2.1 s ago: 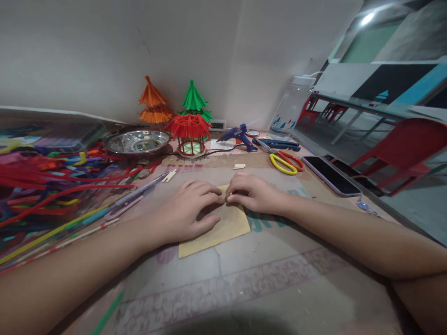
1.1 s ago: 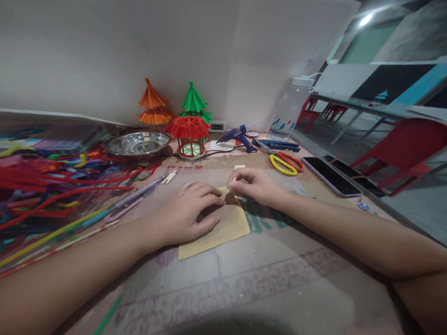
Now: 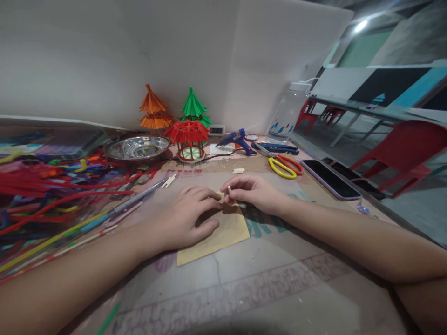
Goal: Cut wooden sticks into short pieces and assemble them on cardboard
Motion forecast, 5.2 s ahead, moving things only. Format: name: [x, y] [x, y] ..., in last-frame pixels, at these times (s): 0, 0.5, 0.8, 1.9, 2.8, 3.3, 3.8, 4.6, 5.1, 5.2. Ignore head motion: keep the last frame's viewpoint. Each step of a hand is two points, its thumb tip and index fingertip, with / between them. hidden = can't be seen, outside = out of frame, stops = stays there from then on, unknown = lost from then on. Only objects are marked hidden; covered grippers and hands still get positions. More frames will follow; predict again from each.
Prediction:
short wooden stick: [229, 191] [226, 193] [229, 198] [230, 200] [224, 205] [225, 212] [226, 214] [228, 210] [223, 196] [221, 200]
left hand: [218, 222]/[224, 212] [218, 222]/[225, 212] [218, 222]/[223, 212] [218, 222]/[223, 211] [217, 221]/[223, 211] [218, 222]/[222, 212] [218, 221]/[223, 212] [218, 221]/[223, 212] [217, 206]/[216, 204] [215, 204]/[214, 203]
right hand: [226, 196]/[223, 190] [230, 187]/[228, 184] [228, 195]/[230, 200] [230, 200]/[235, 201] [229, 206]/[231, 210] [228, 208]/[231, 212] [227, 210]/[229, 213] [226, 209]/[229, 213] [225, 196]/[226, 195] [224, 197]/[223, 198]

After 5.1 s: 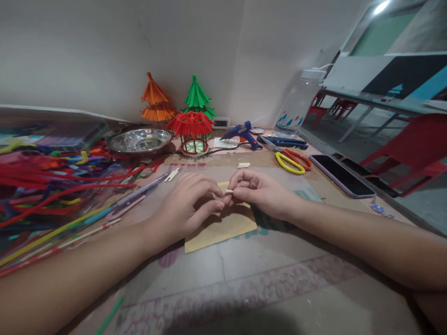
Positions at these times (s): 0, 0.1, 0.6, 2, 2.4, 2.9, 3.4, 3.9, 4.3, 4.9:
yellow sandpaper sheet: [219, 218] [219, 218] [219, 218] [219, 218] [219, 218] [219, 218] [220, 215] [218, 209] [213, 202] [213, 202]
short wooden stick: [228, 192] [226, 195] [225, 198] [233, 180] [241, 178] [226, 212] [230, 198] [236, 197] [234, 202] [233, 207]
left hand: [222, 201]/[220, 200] [220, 199]/[219, 199] [219, 200]/[218, 195] [211, 182]/[204, 193] [206, 182]/[203, 184] [222, 205]/[217, 207] [230, 208]/[220, 214] [218, 220]/[227, 205] [219, 214]/[223, 204] [217, 212]/[223, 202]
right hand: [231, 192]/[232, 190] [230, 193]/[228, 194] [227, 197]/[223, 199] [234, 184]/[234, 184] [245, 177]/[243, 180] [233, 210]/[228, 214] [225, 202]/[222, 202] [229, 198]/[233, 199] [228, 203]/[233, 202] [231, 206]/[234, 208]

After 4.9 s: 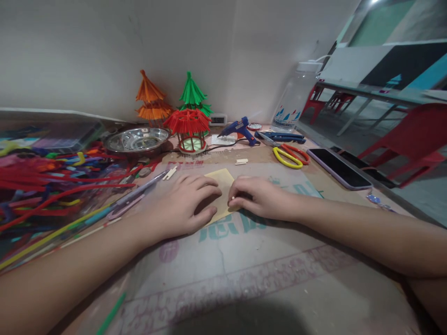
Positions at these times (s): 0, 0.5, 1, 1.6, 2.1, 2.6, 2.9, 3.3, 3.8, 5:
yellow sandpaper sheet: [212, 198] [213, 198] [213, 199] [214, 198] [214, 199] [213, 199] [214, 199] [214, 199] [214, 198] [210, 207]
short wooden stick: [231, 202] [227, 209] [227, 207] [225, 209] [225, 211] [226, 209] [226, 212] hidden hidden [236, 158]
left hand: [216, 208]/[221, 198] [216, 207]/[221, 198] [216, 208]/[220, 198] [217, 208]/[221, 198] [216, 208]/[221, 198] [216, 207]/[221, 199] [216, 207]/[221, 199] [216, 207]/[221, 198] [216, 207]/[221, 198] [159, 157]/[160, 162]
right hand: [229, 201]/[232, 203] [229, 204]/[235, 207] [228, 202]/[235, 206] [229, 201]/[236, 206] [228, 203]/[236, 207] [228, 202]/[237, 207] [227, 204]/[236, 209] [233, 174]/[239, 185] [233, 178]/[232, 185] [248, 161]/[238, 152]

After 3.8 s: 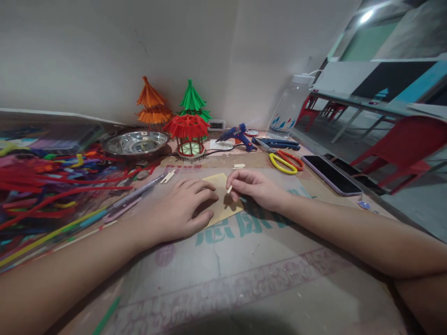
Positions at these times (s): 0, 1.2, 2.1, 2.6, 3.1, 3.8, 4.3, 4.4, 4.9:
yellow sandpaper sheet: [211, 202] [208, 211] stops
short wooden stick: [229, 189] [234, 164] [239, 168] stops
short wooden stick: hidden [169, 178] [176, 174] [177, 174] [189, 173] [226, 202] [227, 195] stops
left hand: [213, 211]/[218, 202] [158, 160]/[158, 166] [173, 173]/[170, 175] [174, 173]/[169, 176] [185, 176]/[183, 180] [219, 202]/[214, 215] [221, 205]/[218, 213] [219, 204]/[217, 210] [218, 201]/[220, 197]
right hand: [230, 182]/[229, 189] [245, 166]/[235, 158] [239, 173]/[231, 168] [243, 166]/[238, 168] [246, 160]/[242, 162] [224, 204]/[209, 203] [222, 202]/[224, 204] [223, 198]/[225, 202] [224, 192]/[226, 195]

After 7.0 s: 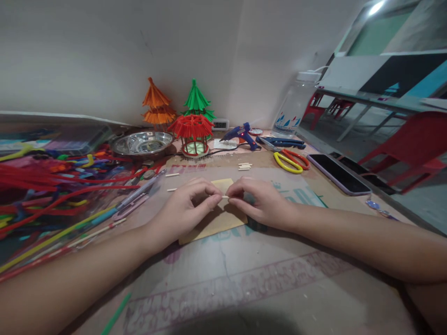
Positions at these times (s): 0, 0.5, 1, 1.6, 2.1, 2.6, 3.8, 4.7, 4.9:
short wooden stick: [224, 196] [222, 201] [223, 205] [224, 204] [224, 202] [223, 201] [228, 198] [226, 209] [223, 211]
left hand: [220, 196]/[219, 203] [216, 200]/[216, 207] [216, 203]/[218, 209] [216, 202]/[216, 209] [219, 203]/[219, 205] [218, 200]/[219, 203] [223, 199]/[222, 204] [218, 212]/[221, 203] [219, 212]/[220, 203]
right hand: [230, 200]/[228, 200] [228, 204]/[227, 204] [228, 203]/[226, 205] [229, 203]/[227, 204] [229, 203]/[226, 204] [228, 203]/[224, 203] [228, 201]/[221, 200] [226, 208]/[228, 213] [224, 209]/[227, 214]

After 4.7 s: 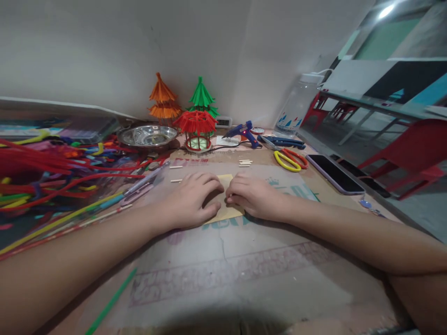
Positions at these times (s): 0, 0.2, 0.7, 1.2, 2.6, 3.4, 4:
short wooden stick: [226, 200] [223, 202] [225, 203] [230, 195] [230, 193] [233, 199] [233, 192]
right hand: [226, 199]/[228, 204] [225, 200]/[227, 205] [225, 197]/[226, 201] [225, 195]/[228, 198] [229, 193]/[233, 196] [228, 197]/[232, 202] [231, 190]/[235, 194]

